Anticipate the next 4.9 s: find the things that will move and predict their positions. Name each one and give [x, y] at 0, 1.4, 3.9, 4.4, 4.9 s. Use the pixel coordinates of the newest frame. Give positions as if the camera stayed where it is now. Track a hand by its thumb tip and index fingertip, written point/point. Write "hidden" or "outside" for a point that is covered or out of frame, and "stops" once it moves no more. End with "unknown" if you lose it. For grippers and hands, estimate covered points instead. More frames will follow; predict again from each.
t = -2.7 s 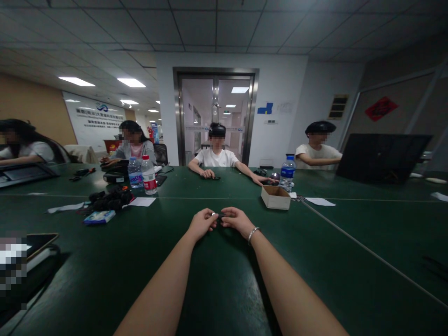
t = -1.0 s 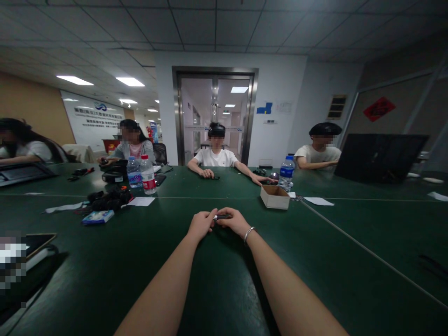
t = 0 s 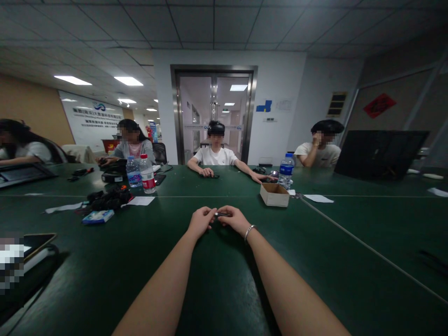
small black USB stick: [220, 215] [217, 213] hidden [212, 222] [218, 207]

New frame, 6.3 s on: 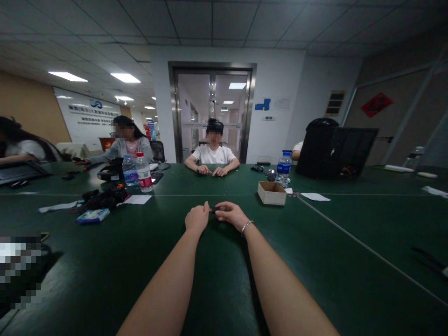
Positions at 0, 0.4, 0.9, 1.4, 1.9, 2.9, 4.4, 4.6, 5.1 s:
left hand: [208, 202]/[209, 217] [207, 203]/[208, 215] [207, 203]/[209, 216] [213, 203]/[213, 212] [216, 207]/[216, 204] [213, 203]/[210, 216] [215, 206]/[213, 205] [214, 205]/[214, 210] [215, 208]/[212, 204]
right hand: [215, 213]/[216, 207] [215, 215]/[217, 207] [216, 215]/[217, 207] [219, 203]/[220, 207] [222, 201]/[224, 209] [220, 209]/[219, 205] stops

